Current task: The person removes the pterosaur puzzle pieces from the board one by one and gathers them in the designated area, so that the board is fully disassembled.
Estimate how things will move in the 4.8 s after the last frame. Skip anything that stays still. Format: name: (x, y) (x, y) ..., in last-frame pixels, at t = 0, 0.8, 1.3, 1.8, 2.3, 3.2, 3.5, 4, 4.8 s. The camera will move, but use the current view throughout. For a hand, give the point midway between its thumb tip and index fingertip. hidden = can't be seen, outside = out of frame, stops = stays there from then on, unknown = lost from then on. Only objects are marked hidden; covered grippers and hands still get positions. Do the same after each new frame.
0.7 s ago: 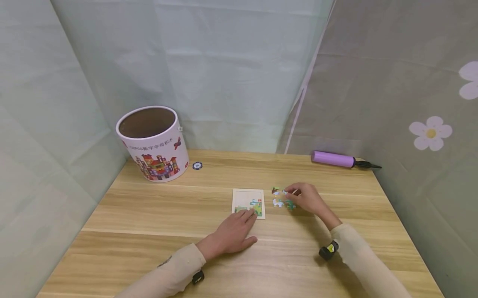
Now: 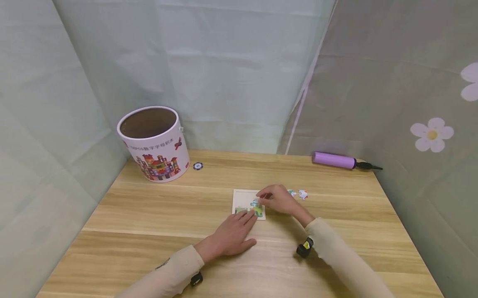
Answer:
blue and white puzzle piece with red spot: (255, 204) (255, 203) (255, 203) (269, 201) (295, 201) (306, 205) stops
right hand: (250, 199) (246, 203) (245, 201) (259, 197) (287, 198) (298, 202) (296, 203) (282, 196) (245, 200)

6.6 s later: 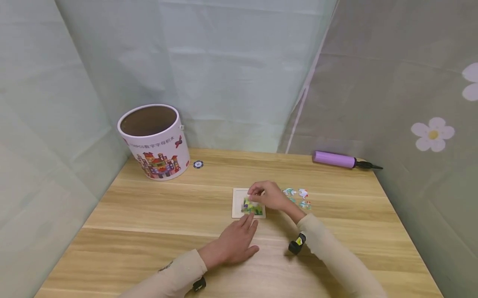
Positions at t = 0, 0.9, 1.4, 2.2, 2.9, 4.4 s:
green and purple corner puzzle piece: (248, 204) (279, 213) (280, 217) stops
green edge puzzle piece: (249, 211) (249, 211) (249, 211) (249, 211) (247, 210) (289, 212)
right hand: (241, 197) (272, 209) (272, 213) (252, 203) (237, 210) (280, 207)

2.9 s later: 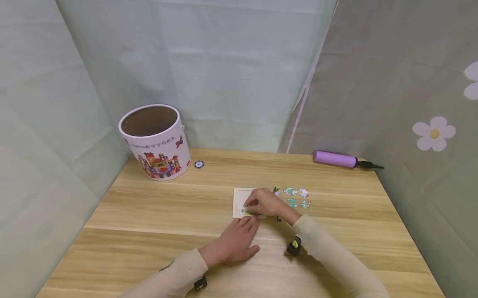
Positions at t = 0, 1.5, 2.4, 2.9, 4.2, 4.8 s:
green edge puzzle piece: (248, 210) (290, 212) (294, 219) stops
right hand: (237, 210) (281, 207) (285, 214) (262, 205) (250, 209) (255, 204)

